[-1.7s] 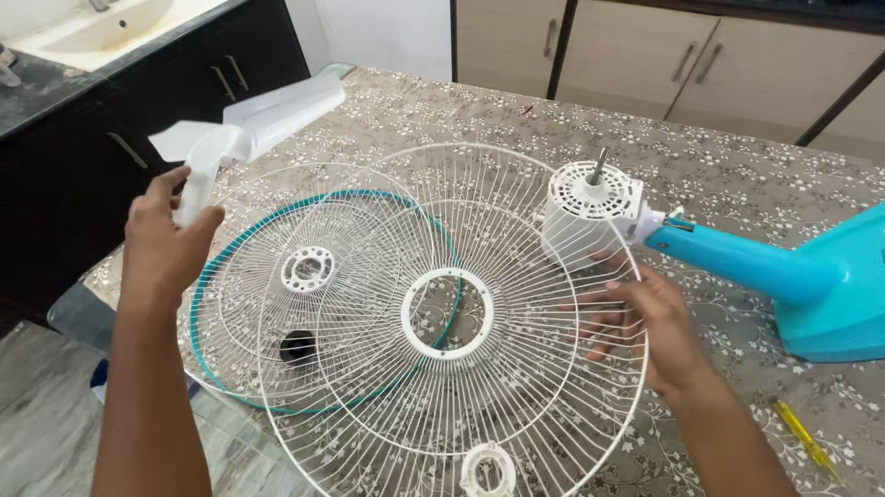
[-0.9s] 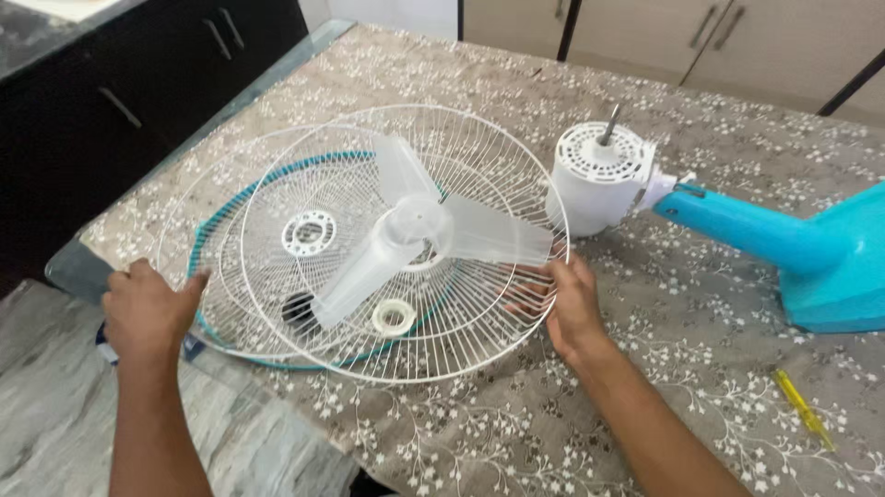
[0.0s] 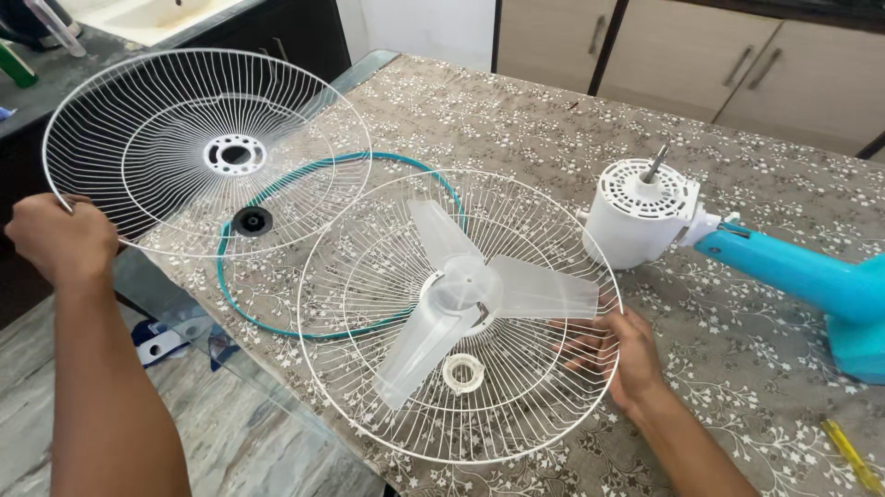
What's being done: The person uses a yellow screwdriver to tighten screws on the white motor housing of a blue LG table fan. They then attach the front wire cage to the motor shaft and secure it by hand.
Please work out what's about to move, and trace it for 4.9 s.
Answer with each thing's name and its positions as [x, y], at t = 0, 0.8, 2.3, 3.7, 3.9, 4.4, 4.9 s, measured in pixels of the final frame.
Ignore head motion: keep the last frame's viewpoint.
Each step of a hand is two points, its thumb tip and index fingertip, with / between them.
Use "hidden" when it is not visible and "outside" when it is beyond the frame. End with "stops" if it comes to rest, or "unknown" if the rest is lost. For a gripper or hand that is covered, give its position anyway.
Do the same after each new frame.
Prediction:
translucent white fan blade: [463, 286] [486, 268] stops
white wire grille with open center ring: [459, 306] [430, 289] stops
white wire grille with perforated hub: [234, 155] [475, 219] [498, 256] [603, 127] [680, 153] [660, 204] [649, 205]
white plastic lock nut: [462, 373] [410, 340] stops
black round knob: [252, 221] [429, 325] [597, 224] [499, 320] stops
left hand: [71, 211]/[82, 215] [309, 230]/[321, 228] [338, 253]/[350, 247] [392, 179]/[402, 166] [479, 168]/[482, 160] [472, 192]/[485, 190] [623, 246]/[600, 205]
right hand: [600, 320]/[587, 298] [671, 300]/[647, 287] [597, 237]/[603, 205] [857, 228]/[876, 148] outside [858, 263]/[792, 246] [857, 273]/[812, 246]

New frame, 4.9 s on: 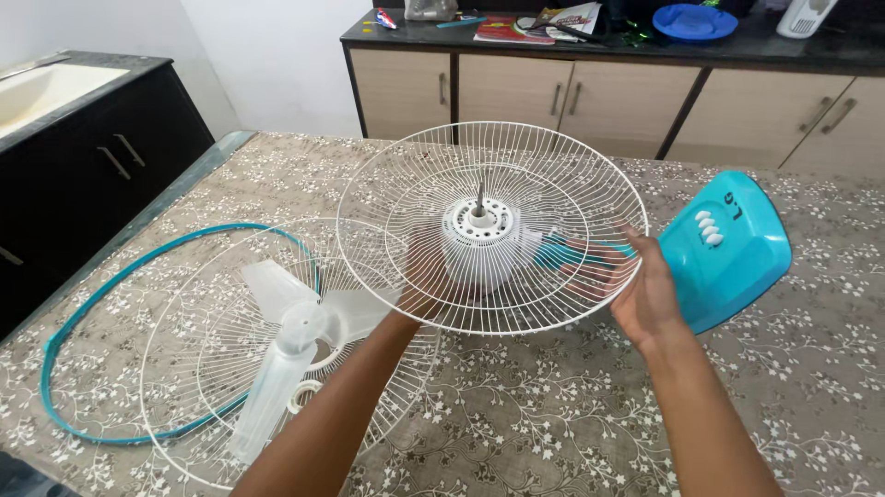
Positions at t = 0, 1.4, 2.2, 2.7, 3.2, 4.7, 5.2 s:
white wire grille with open center ring: [301, 345] [298, 343] [279, 326] [254, 313] stops
white wire grille with perforated hub: [481, 221] [492, 227] [492, 227] [492, 227] [492, 227] [501, 227] [501, 236]
white plastic lock nut: [303, 398] [301, 392] [487, 405] [518, 390] [563, 203] [500, 218] [497, 226]
left hand: [478, 259]/[455, 228] [385, 284]/[388, 260] [317, 437]/[326, 404] [358, 303]/[305, 257] [372, 209]/[349, 181] [488, 275]/[476, 221] [493, 239]/[473, 227]
right hand: [634, 236]/[608, 223] [319, 421]/[304, 390] [510, 394]/[499, 387] [507, 413]/[519, 379] [566, 232]/[566, 192] [506, 239]/[500, 199] [503, 231]/[513, 209]

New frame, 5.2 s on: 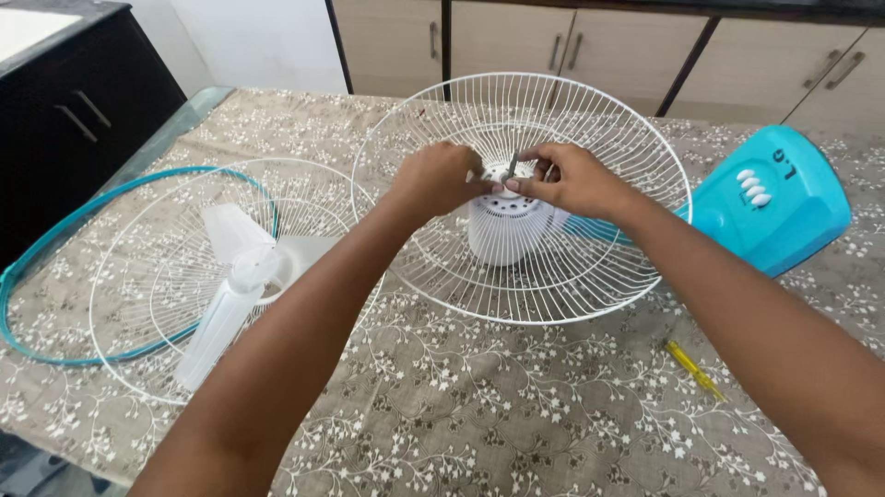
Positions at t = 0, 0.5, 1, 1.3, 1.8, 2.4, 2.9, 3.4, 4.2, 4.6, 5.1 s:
left hand: [499, 196]/[477, 184] [492, 198]/[477, 177] [485, 185]/[483, 173] [509, 188]/[473, 177] [482, 167]/[482, 171] [487, 172]/[486, 172] [498, 192]/[481, 175] [504, 197]/[477, 176] [490, 173]/[489, 169] [492, 184]/[489, 168] [495, 197]/[485, 170]
right hand: [510, 188]/[521, 164] [521, 205]/[534, 175] [523, 207]/[540, 187] [526, 206]/[525, 170] [534, 204]/[531, 163] [528, 208]/[542, 184] [532, 204]/[529, 166] [527, 208]/[541, 192] [526, 209]/[530, 185] [528, 211]/[538, 198] [528, 208]/[537, 182]

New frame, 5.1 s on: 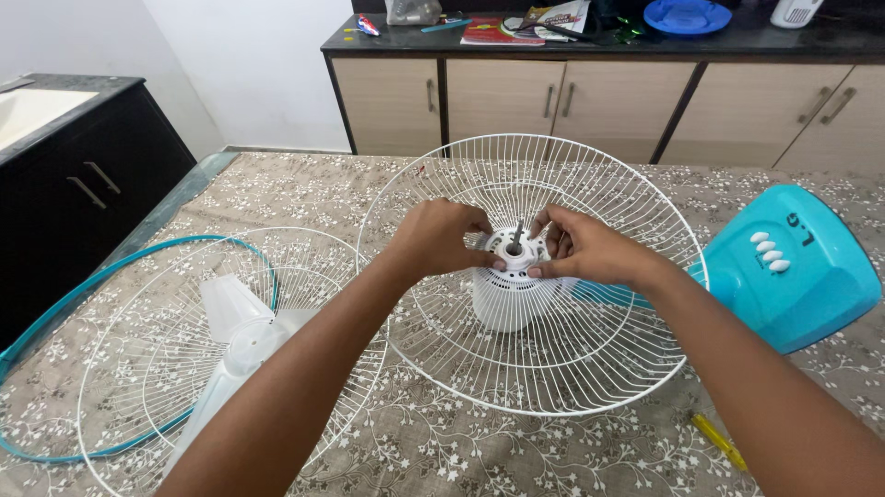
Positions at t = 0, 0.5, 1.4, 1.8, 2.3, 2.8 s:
left hand: [497, 266]/[485, 237] [492, 248]/[489, 235] [509, 272]/[485, 237] [507, 276]/[487, 240] [507, 247]/[485, 239] [498, 259]/[488, 238]
right hand: [531, 275]/[539, 247] [532, 278]/[527, 246] [533, 277]/[536, 244] [533, 278]/[540, 263] [536, 278]/[537, 252] [545, 275]/[538, 267]

